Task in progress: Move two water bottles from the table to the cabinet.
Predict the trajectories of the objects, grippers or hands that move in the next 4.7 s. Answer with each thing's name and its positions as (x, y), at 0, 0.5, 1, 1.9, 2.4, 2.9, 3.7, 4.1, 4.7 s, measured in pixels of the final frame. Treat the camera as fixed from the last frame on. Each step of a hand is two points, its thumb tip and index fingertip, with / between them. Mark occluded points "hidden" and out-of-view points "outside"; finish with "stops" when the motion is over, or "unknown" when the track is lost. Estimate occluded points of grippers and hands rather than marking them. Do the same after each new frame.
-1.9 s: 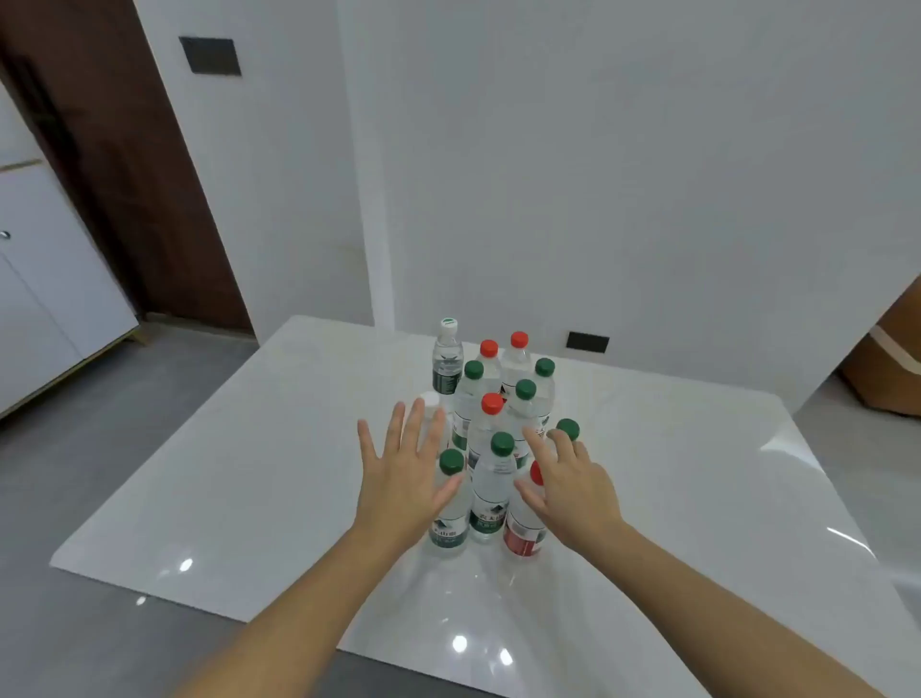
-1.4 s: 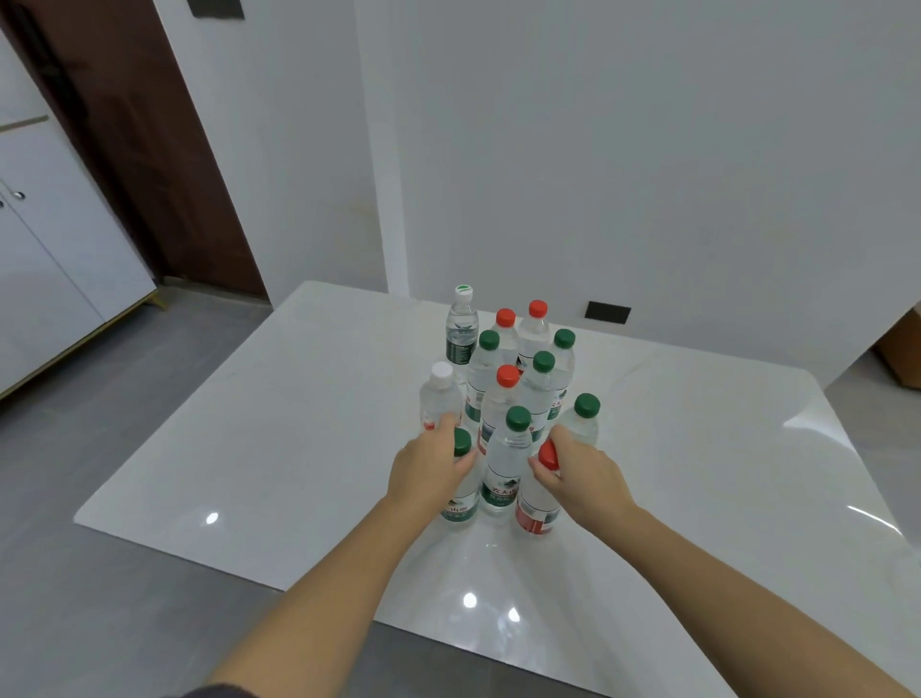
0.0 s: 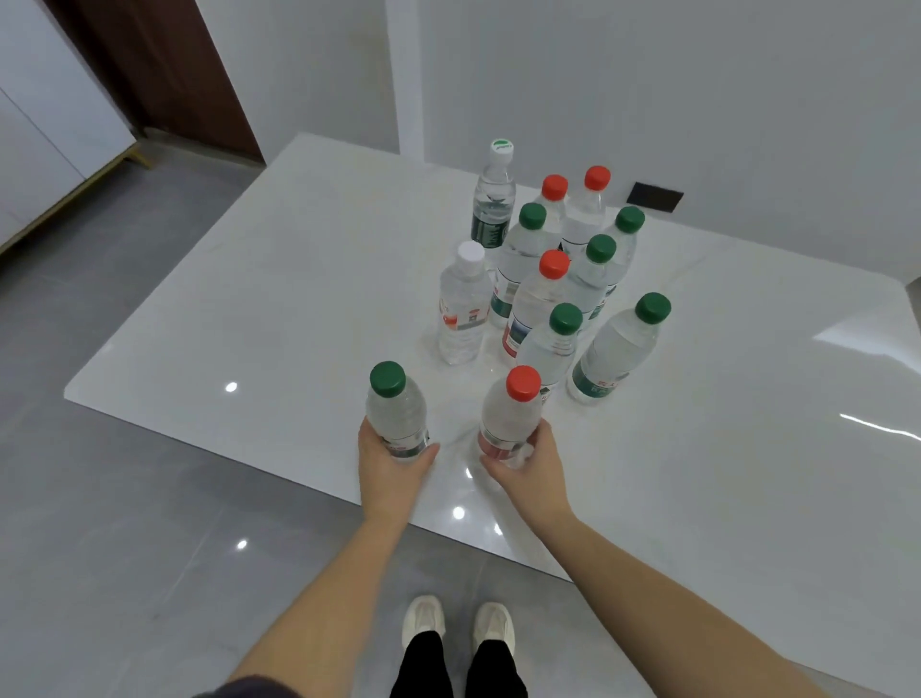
green-capped water bottle: (397, 414) (397, 412) (238, 325) outside outside outside outside outside outside
red-capped water bottle: (511, 417) (511, 418) (484, 301) outside outside outside outside outside outside
left hand: (442, 449)/(394, 418) (433, 440)/(398, 428) (348, 402)/(277, 370) outside outside outside outside outside outside
right hand: (479, 458)/(516, 419) (476, 450)/(503, 427) (437, 395)/(450, 361) outside outside outside outside outside outside

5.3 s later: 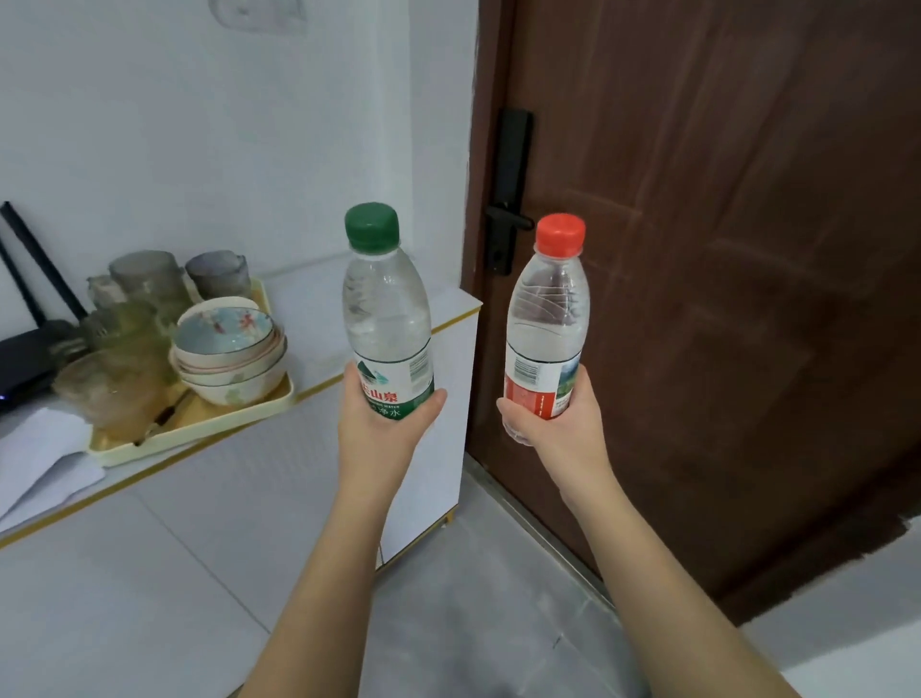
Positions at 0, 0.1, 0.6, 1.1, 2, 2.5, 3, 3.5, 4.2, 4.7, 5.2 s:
green-capped water bottle: (387, 317) (395, 295) (398, 237) (380, 233) (372, 219) (362, 199) (358, 194) (357, 195) (357, 195) (360, 196) hidden
red-capped water bottle: (547, 325) (530, 300) (476, 227) (432, 226) (406, 213) (388, 189) (385, 184) (384, 183) (384, 184) (387, 188) hidden
left hand: (447, 394)/(398, 352) (444, 369)/(403, 334) (427, 296)/(389, 278) (405, 290)/(373, 274) (390, 277)/(371, 260) (381, 249)/(360, 240) (377, 243)/(355, 237) (369, 248)/(351, 247) (369, 247)/(347, 247) (376, 290)/(333, 288) (432, 414)/(392, 460)
right hand: (499, 403)/(540, 359) (490, 375)/(526, 332) (452, 293)/(466, 263) (417, 287)/(429, 263) (402, 276)/(414, 252) (390, 246)/(403, 240) (391, 240)/(396, 244) (389, 236)/(396, 238) (386, 237)/(394, 235) (396, 286)/(389, 263) (409, 366)/(355, 360)

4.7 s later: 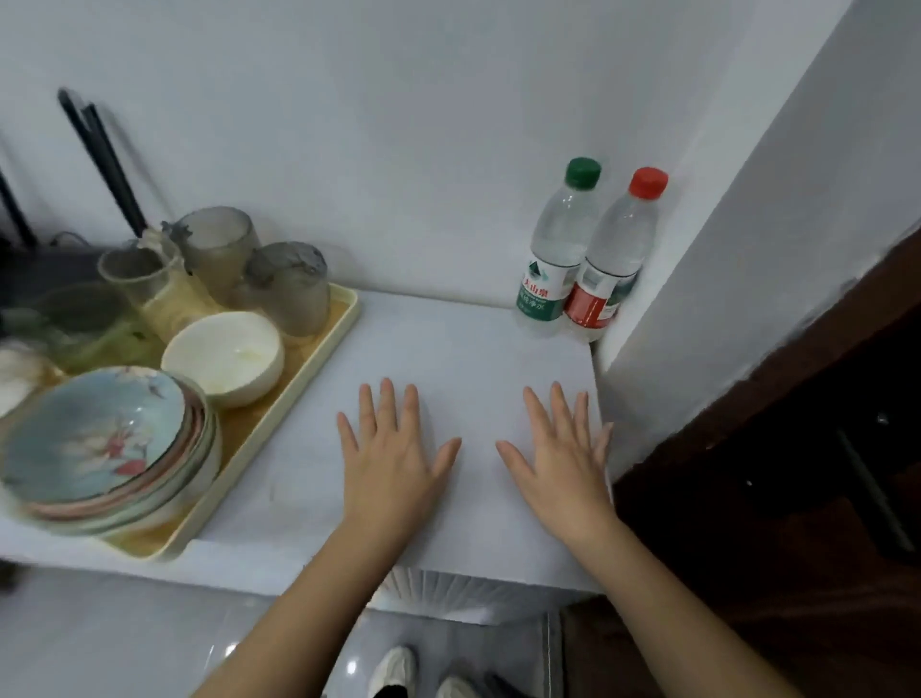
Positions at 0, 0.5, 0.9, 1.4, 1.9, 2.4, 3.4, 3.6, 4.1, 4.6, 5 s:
left hand: (455, 430)/(407, 379) outside outside unknown
right hand: (502, 434)/(532, 381) outside/(230, 609) outside unknown

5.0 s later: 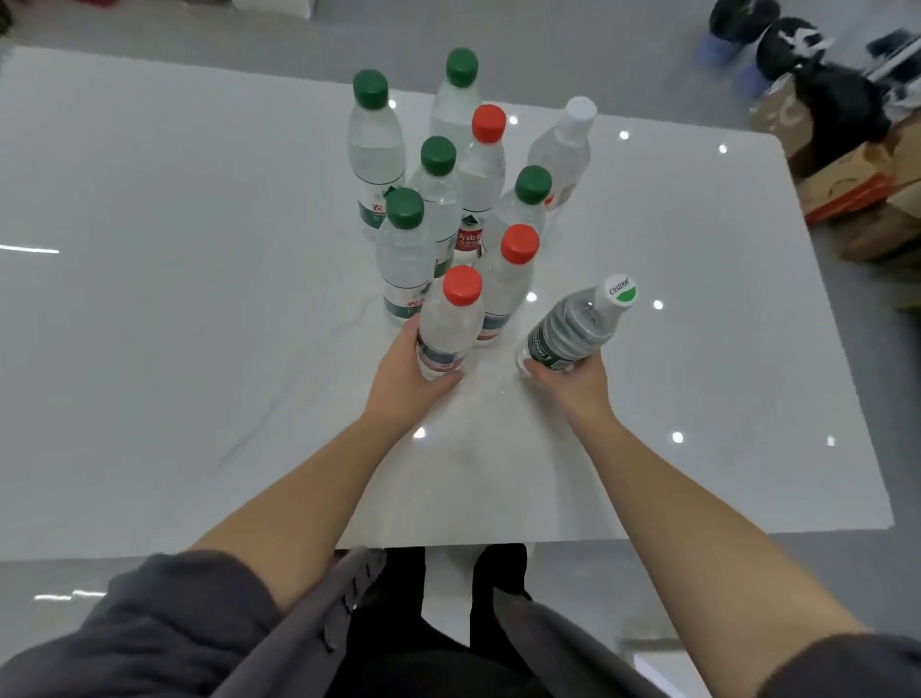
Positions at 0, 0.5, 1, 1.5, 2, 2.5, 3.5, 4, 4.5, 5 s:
red-capped water bottle: (449, 325) (448, 358) (573, 452) outside outside hidden hidden hidden hidden outside
white-capped water bottle with dark green label: (576, 328) (574, 392) (682, 525) outside hidden hidden hidden hidden hidden hidden
left hand: (467, 369)/(440, 316) (464, 401)/(442, 354) (579, 506)/(581, 457) outside outside unknown
right hand: (520, 363)/(555, 334) (515, 418)/(551, 395) (609, 528)/(639, 520) outside unknown

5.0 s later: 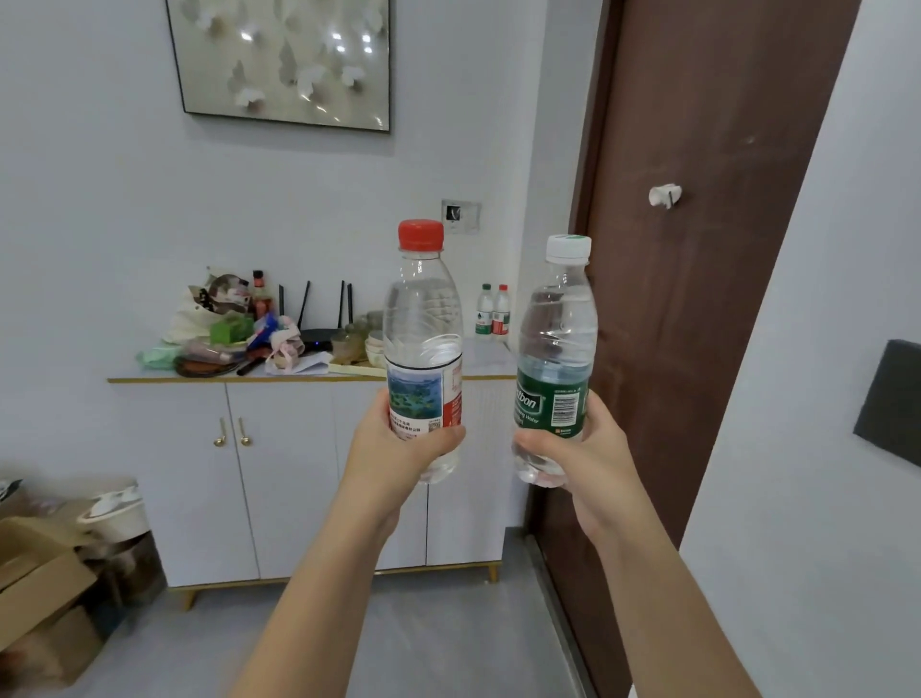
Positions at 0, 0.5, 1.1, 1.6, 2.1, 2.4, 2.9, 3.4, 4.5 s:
red-capped water bottle: (423, 348) (421, 323) (447, 291) (451, 286) (447, 279) (452, 306) (449, 322) (450, 324) (453, 313)
white-capped water bottle with dark green label: (554, 360) (526, 334) (517, 290) (506, 292) (489, 282) (490, 306) (483, 327) (482, 329) (470, 316)
left hand: (465, 433)/(437, 388) (449, 380)/(430, 351) (470, 329)/(454, 309) (468, 317)/(455, 302) (459, 304)/(450, 294) (460, 327)/(451, 321) (461, 338)/(449, 333) (460, 342)/(450, 332) (461, 330)/(451, 325)
right hand: (515, 442)/(535, 391) (493, 385)/(509, 352) (493, 322)/(507, 300) (487, 317)/(500, 298) (472, 301)/(483, 288) (473, 324)/(487, 311) (471, 342)/(482, 330) (473, 346)/(483, 333) (466, 334)/(478, 329)

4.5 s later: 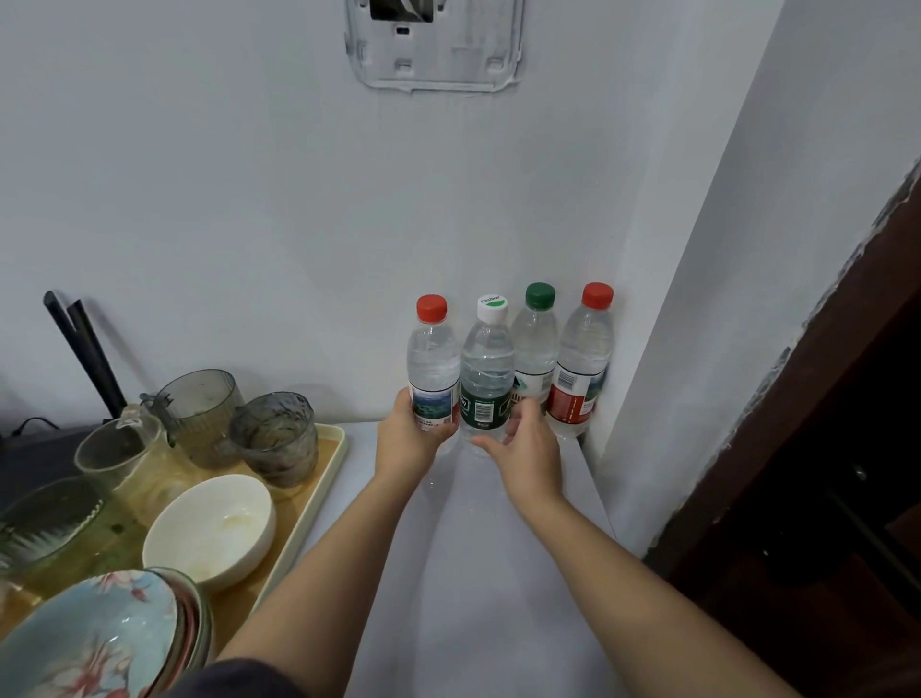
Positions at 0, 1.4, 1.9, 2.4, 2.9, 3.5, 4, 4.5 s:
left hand: (458, 425)/(429, 400) (447, 480)/(395, 440) outside outside unknown
right hand: (473, 436)/(509, 421) (496, 488)/(517, 436) outside/(387, 622) outside unknown

